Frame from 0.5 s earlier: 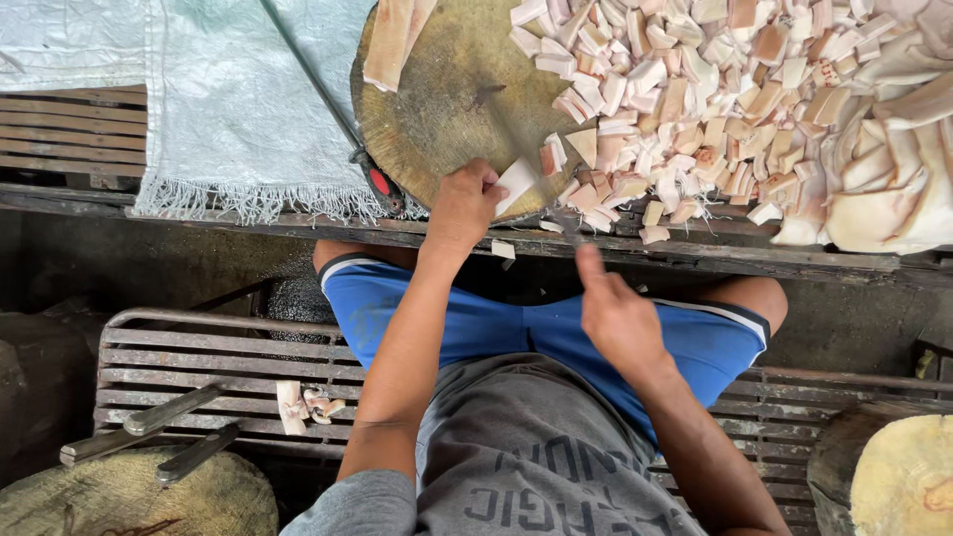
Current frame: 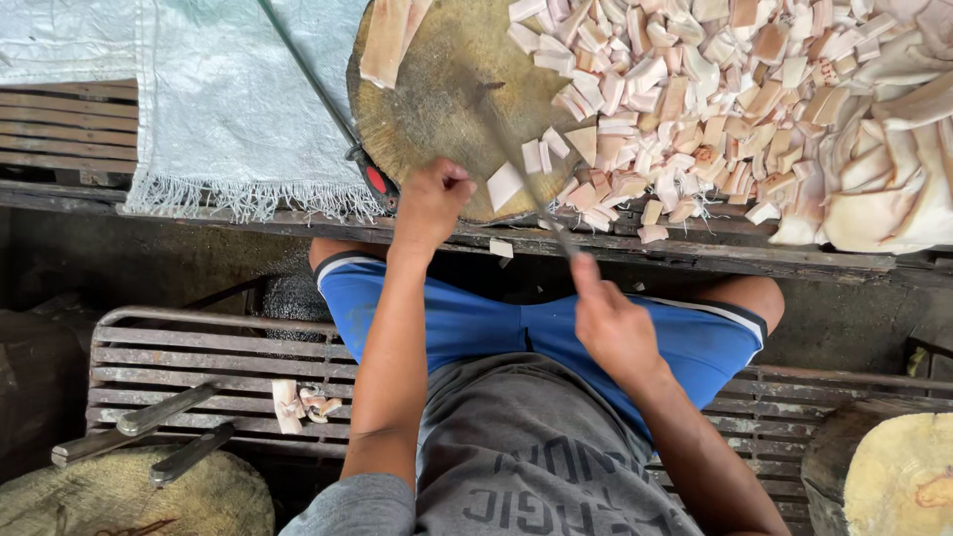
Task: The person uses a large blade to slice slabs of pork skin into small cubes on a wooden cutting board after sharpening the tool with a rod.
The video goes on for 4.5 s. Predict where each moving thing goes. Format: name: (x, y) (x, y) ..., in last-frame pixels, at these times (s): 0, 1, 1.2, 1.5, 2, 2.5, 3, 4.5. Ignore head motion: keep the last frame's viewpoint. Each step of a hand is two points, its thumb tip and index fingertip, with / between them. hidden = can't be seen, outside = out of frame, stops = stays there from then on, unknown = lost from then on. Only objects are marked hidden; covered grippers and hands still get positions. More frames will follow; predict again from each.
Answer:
large machete-style knife: (527, 179) (595, 151) (610, 162) (625, 151) (553, 187) (548, 159) (594, 152) (567, 180)
pale pork skin strip: (383, 42) (377, 22) (425, 63) (501, 179) (500, 186) (504, 176) (503, 184) (515, 178)
left hand: (471, 181)/(460, 175) (378, 66)/(368, 48) (401, 94)/(410, 75) (471, 186)/(481, 171) (471, 195)/(477, 179) (479, 194)/(478, 175) (480, 190)/(482, 177) (430, 126)/(416, 114)
right hand: (594, 297)/(598, 253) (640, 246)/(640, 203) (640, 253)/(648, 212) (646, 271)/(668, 224) (601, 280)/(606, 232) (601, 277)/(614, 237) (609, 282)/(621, 243) (613, 304)/(620, 259)

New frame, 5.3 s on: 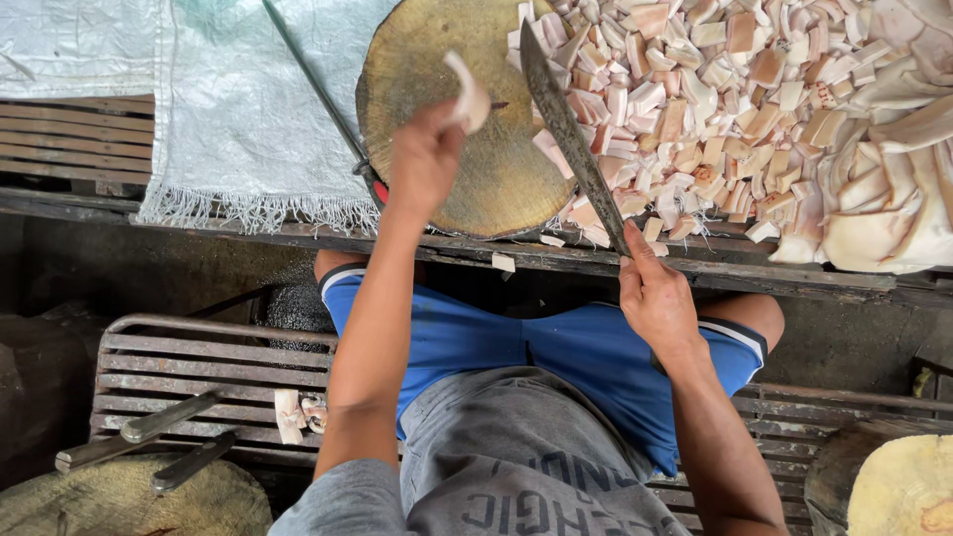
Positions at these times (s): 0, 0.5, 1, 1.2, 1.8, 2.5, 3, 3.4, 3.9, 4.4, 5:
large machete-style knife: (585, 167) (632, 171) (594, 178) (699, 167) (580, 174) (534, 207) (524, 211) (588, 178) (526, 234) (660, 140) (557, 173)
pork skin strip with red mark: (468, 95) (508, 197) (498, 209) (503, 199) (499, 197) (499, 204) (496, 205) (494, 210) (488, 214) hidden hidden
left hand: (458, 133)/(463, 115) (477, 233)/(482, 207) (474, 233)/(466, 197) (478, 226)/(469, 192) (479, 229)/(471, 197) (491, 227)/(487, 208) (488, 232)/(483, 209) (480, 235)/(467, 217) (445, 212)/(432, 205) (508, 208)/(495, 184) (502, 197)/(478, 176)
right hand: (626, 267)/(629, 223) (657, 298)/(678, 253) (639, 305)/(653, 260) (645, 295)/(681, 263) (607, 292)/(618, 251) (594, 300)/(593, 256) (587, 306)/(586, 261) (602, 307)/(612, 269) (599, 331)/(594, 290) (680, 210)/(687, 168) (578, 226)/(590, 190)

